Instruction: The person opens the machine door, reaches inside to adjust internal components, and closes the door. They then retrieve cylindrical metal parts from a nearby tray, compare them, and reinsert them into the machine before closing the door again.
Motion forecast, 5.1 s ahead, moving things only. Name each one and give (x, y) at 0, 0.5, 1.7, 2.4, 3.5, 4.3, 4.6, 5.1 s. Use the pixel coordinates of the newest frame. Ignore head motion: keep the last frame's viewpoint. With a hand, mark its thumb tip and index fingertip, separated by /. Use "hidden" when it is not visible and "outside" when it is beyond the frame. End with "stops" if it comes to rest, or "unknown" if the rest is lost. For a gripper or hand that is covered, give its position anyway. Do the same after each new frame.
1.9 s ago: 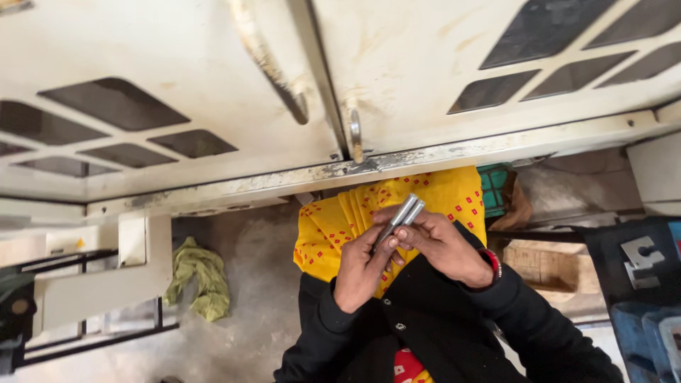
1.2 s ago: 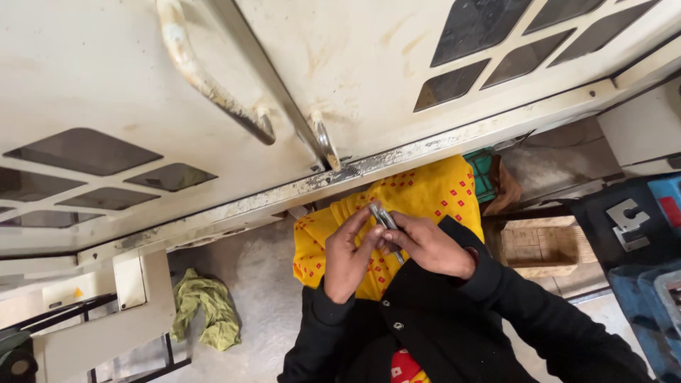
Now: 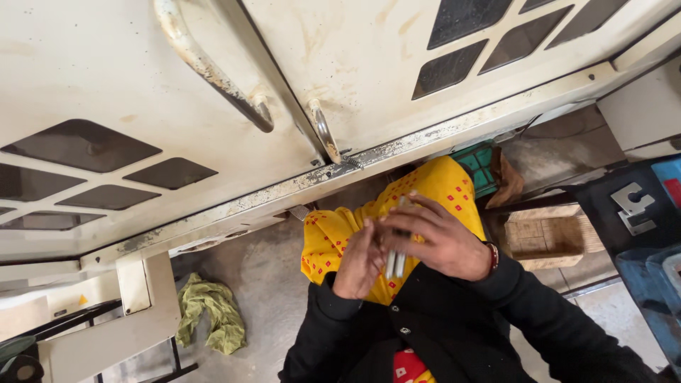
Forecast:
cylindrical steel shaft: (401, 255) (403, 223) outside outside outside outside stops
cylindrical steel shaft: (390, 259) (393, 219) (402, 224) (400, 225) (404, 229) (406, 228) stops
left hand: (367, 220)/(392, 219) (405, 229)/(412, 216) (407, 216)/(414, 206) (407, 217)/(412, 208) (410, 221)/(416, 213) (412, 221)/(418, 213) stops
right hand: (411, 248)/(386, 239) (414, 249)/(412, 225) outside outside outside outside outside outside

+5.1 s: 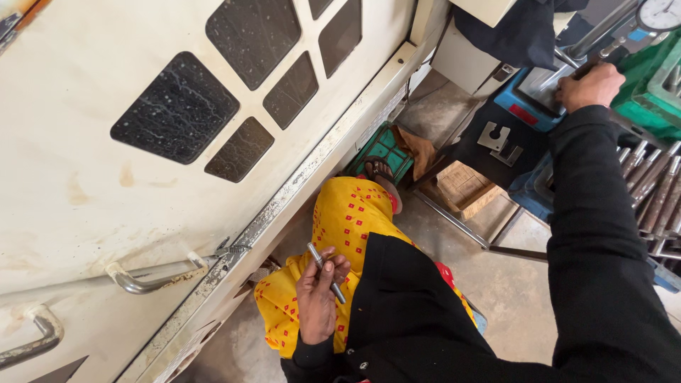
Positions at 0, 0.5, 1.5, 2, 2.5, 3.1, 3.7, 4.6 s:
cylindrical steel shaft: (591, 65) (590, 66) (590, 73) (595, 66) (593, 65) (594, 69) (381, 222) (339, 260)
cylindrical steel shaft: (327, 272) (325, 272) (325, 274) (326, 274) (328, 274) (329, 268) (349, 242) (587, 82)
left hand: (328, 264)/(332, 250) (327, 263)/(331, 250) (327, 264)/(330, 252) (327, 263)/(332, 252) (329, 263)/(334, 252) (328, 259)/(334, 248) (331, 235)/(349, 224) (331, 244)/(344, 240)
right hand: (560, 74)/(585, 72) (559, 78)/(581, 77) (555, 84)/(589, 84) (559, 79)/(590, 76) (558, 76)/(590, 71) (571, 71)/(578, 67) (384, 237)/(383, 227) (568, 93)/(570, 90)

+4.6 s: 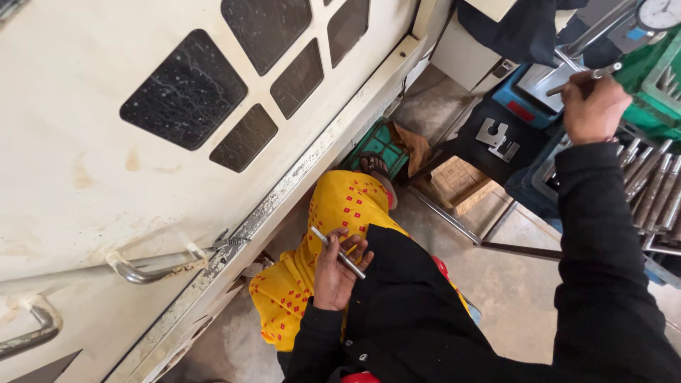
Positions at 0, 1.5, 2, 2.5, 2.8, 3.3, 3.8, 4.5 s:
cylindrical steel shaft: (584, 80) (585, 77) (591, 68) (592, 64) (592, 63) (588, 68) (550, 115) (530, 102)
right hand: (566, 90)/(568, 87) (553, 89)/(570, 84) (560, 79)/(576, 75) (563, 76)/(581, 68) (565, 76)/(582, 67) (562, 72)/(576, 68) (542, 122)/(544, 121) (525, 97)/(536, 98)

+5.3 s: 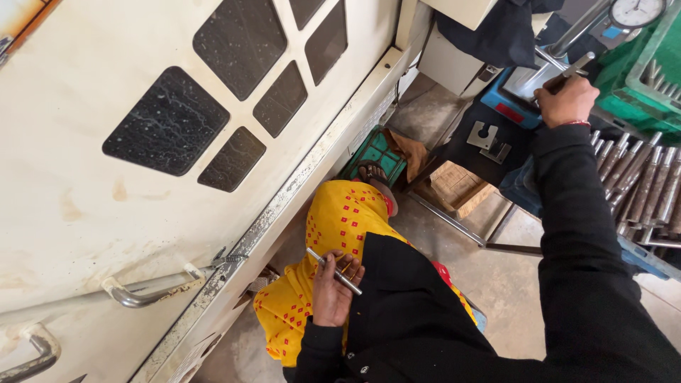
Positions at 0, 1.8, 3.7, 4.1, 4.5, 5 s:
cylindrical steel shaft: (334, 271) (377, 243) hidden (373, 244) (371, 247) (360, 248)
cylindrical steel shaft: (564, 76) hidden hidden (564, 83) (475, 128) (465, 130)
left hand: (329, 256)/(338, 255) (375, 233)/(382, 230) unknown

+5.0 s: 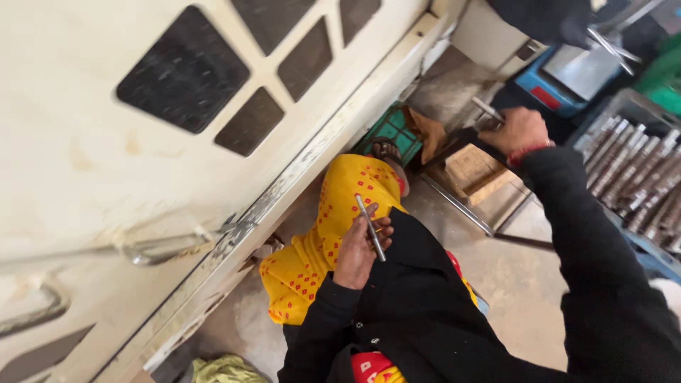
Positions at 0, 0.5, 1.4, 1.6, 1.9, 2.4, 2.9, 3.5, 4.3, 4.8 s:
cylindrical steel shaft: (370, 227) (346, 251) (337, 286) (329, 283) (317, 269) (303, 289) (299, 307) (304, 292) (305, 303) (288, 313)
cylindrical steel shaft: (494, 113) (347, 242) (333, 266) (338, 266) (327, 252) (312, 270) (307, 284) (303, 285) (303, 284) (301, 300)
C-shaped metal snap gauge: hidden hidden (322, 267) (294, 280) (313, 278) (314, 289) (317, 287) (310, 291) (320, 287) (317, 287)
left hand: (360, 218)/(375, 206) (331, 250)/(344, 230) (293, 282)/(310, 273) (268, 296)/(278, 287) (288, 295)/(289, 285) (279, 294)/(291, 287) stops
right hand: (478, 135)/(496, 125) (346, 255)/(344, 239) (339, 284)/(336, 279) (339, 278)/(333, 280) (323, 265)/(327, 268) (309, 284)/(312, 286) (307, 303)/(311, 300) (301, 303)/(302, 286) (317, 303)/(309, 290) (302, 309)/(301, 299)

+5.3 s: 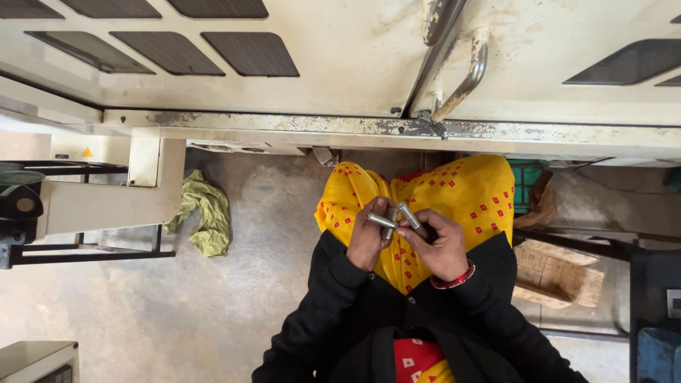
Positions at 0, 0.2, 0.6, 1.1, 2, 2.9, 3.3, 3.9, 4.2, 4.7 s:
cylindrical steel shaft: (387, 223) (393, 227) (389, 222) (410, 212) (393, 226) (388, 227) (400, 223) (393, 230) (399, 209) (397, 225)
cylindrical steel shaft: (414, 221) (420, 224) (418, 215) (422, 207) (411, 215) (408, 216) (426, 219) (410, 221) (413, 210) (413, 235)
C-shaped metal snap gauge: (388, 222) (390, 220) (390, 220) (384, 219) (392, 225) (385, 227) (378, 222) (388, 227) (387, 234) (392, 250)
left hand: (380, 200)/(395, 209) (379, 199)/(393, 208) (382, 199)/(398, 209) (375, 200)/(388, 209) (387, 201)/(400, 211) (380, 203)/(394, 213) (373, 199)/(387, 210) (380, 203)/(393, 212) (382, 210)/(391, 213) (405, 226)/(411, 218)
right hand: (401, 231)/(407, 224) (405, 234)/(407, 221) (403, 227)/(403, 218) (424, 226)/(412, 207) (398, 236)/(403, 230) (397, 234)/(398, 228) (412, 229)/(408, 228) (392, 245)/(400, 231) (408, 224)/(405, 223) (407, 240)/(395, 234)

